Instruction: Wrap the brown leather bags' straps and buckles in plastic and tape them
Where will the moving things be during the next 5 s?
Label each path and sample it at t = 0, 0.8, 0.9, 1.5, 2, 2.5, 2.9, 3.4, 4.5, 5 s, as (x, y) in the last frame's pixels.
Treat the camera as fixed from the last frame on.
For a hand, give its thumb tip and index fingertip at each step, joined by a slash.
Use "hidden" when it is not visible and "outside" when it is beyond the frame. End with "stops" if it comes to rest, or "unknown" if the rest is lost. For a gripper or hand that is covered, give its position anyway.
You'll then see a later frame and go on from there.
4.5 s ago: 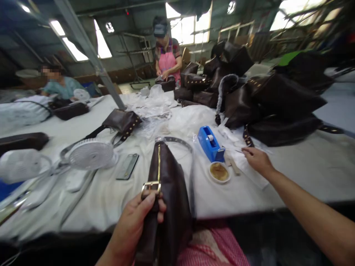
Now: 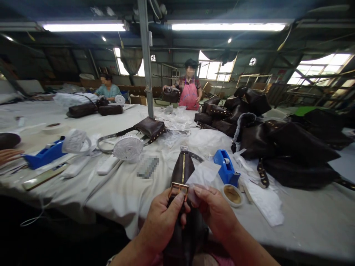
brown leather bag with gold buckle: (186, 203) (183, 203) (183, 204) (176, 189) (182, 201) (183, 206) (185, 211) (185, 213) (182, 205) (182, 200)
translucent plastic sleeve: (202, 179) (194, 183) (191, 182) (184, 190) (194, 183) (194, 172) (189, 178) (186, 184) (188, 195) (186, 180)
left hand: (184, 194)/(186, 206) (182, 195)/(186, 209) (184, 197)/(188, 211) (187, 201)/(188, 215) (192, 223)/(194, 230) (189, 208)/(191, 219) (188, 205)/(188, 199) (186, 204)/(187, 201) unknown
right hand: (195, 189)/(196, 202) (194, 183)/(190, 194) (191, 186)/(185, 199) (182, 195)/(179, 204) (193, 185)/(191, 193) (192, 190)/(194, 204) (193, 195)/(193, 213) (194, 202)/(190, 204) (197, 218)/(192, 223) (195, 205)/(192, 210)

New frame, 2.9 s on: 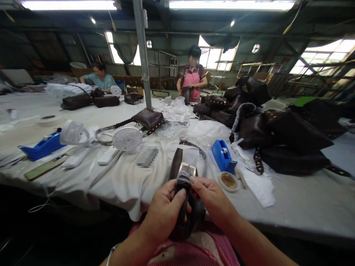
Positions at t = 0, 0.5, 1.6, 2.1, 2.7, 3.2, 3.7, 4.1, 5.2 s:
brown leather bag with gold buckle: (184, 194) (184, 196) (181, 189) (181, 185) (179, 185) (183, 181) (183, 181) (179, 183) (184, 191)
translucent plastic sleeve: (188, 164) (185, 169) (187, 180) (186, 167) (183, 163) (179, 183) (193, 175) (194, 177) (183, 200)
right hand: (191, 178)/(192, 195) (193, 185)/(189, 187) (195, 199)/(191, 204) (194, 189)/(191, 193) (183, 190)/(183, 197) (193, 179)/(188, 192) (188, 181)/(187, 189) (185, 183)/(183, 191) (178, 224)/(173, 233)

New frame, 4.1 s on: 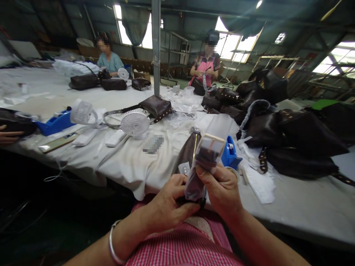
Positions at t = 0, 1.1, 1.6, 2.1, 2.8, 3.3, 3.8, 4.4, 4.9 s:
brown leather bag with gold buckle: (190, 170) (198, 176) (192, 184) (196, 177) (201, 182) (190, 180) (190, 170) (189, 158) (190, 144)
translucent plastic sleeve: (203, 166) (194, 185) (187, 172) (187, 187) (190, 181) (182, 184) (179, 176) (178, 163) (182, 147)
left hand: (196, 207)/(197, 202) (207, 167)/(211, 171) (196, 155)/(199, 159) (198, 186)/(199, 185) (198, 186)/(196, 198) (194, 172)/(192, 179) (175, 139)/(173, 148) (194, 127)/(192, 129) unknown
right hand: (197, 170)/(194, 177) (189, 205)/(184, 212) (185, 213)/(182, 218) unknown

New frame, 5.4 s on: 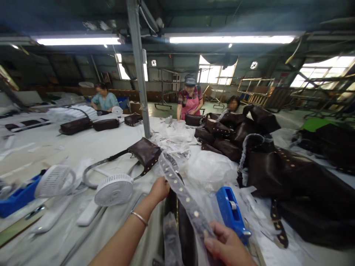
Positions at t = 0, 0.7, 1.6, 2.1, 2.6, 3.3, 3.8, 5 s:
brown leather bag with gold buckle: (179, 225) (196, 237) (192, 247) (182, 250) (176, 256) (184, 255) (188, 257) (184, 253)
translucent plastic sleeve: (171, 240) outside outside outside outside outside outside outside
left hand: (176, 179)/(174, 182) (181, 191)/(180, 200) (191, 236)/(184, 232) (182, 259)/(180, 252) (178, 259)/(181, 253) (180, 262)/(181, 261) (186, 265)/outside (178, 252)/(178, 261)

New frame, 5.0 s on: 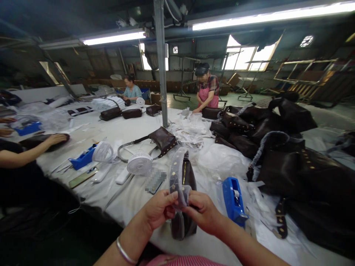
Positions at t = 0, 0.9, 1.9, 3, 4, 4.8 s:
brown leather bag with gold buckle: (184, 198) (191, 195) (177, 187) (182, 187) (179, 190) (177, 186)
translucent plastic sleeve: (177, 225) (183, 218) (170, 200) (175, 194) (179, 195) (181, 195)
left hand: (180, 195)/(180, 203) (186, 186)/(185, 196) (177, 171)/(178, 177) (178, 187)/(179, 195) (182, 199)/(183, 203) (185, 191)/(187, 202)
right hand: (183, 208)/(180, 210) (188, 197)/(187, 199) (176, 183)/(175, 183) (190, 173)/(193, 178) (185, 191)/(183, 198) (185, 189)/(187, 201)

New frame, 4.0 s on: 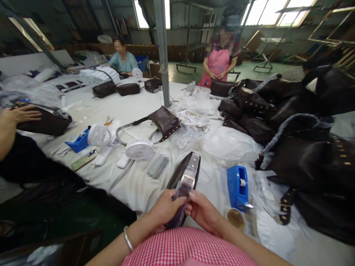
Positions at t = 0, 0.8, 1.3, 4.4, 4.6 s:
brown leather bag with gold buckle: (182, 188) (180, 183) (192, 179) (209, 191) (206, 189)
translucent plastic sleeve: (182, 194) (184, 194) (183, 198) (201, 189) (198, 190)
small white plastic strip: hidden hidden hidden (248, 196) (227, 203)
left hand: (186, 199)/(187, 202) (189, 191)/(191, 202) (187, 192)/(189, 203) (205, 192)/(198, 202) (201, 189)/(197, 201)
right hand: (190, 193)/(187, 197) (189, 188)/(190, 199) (187, 196)/(181, 189) (254, 209)/(256, 216) (227, 208)/(227, 209)

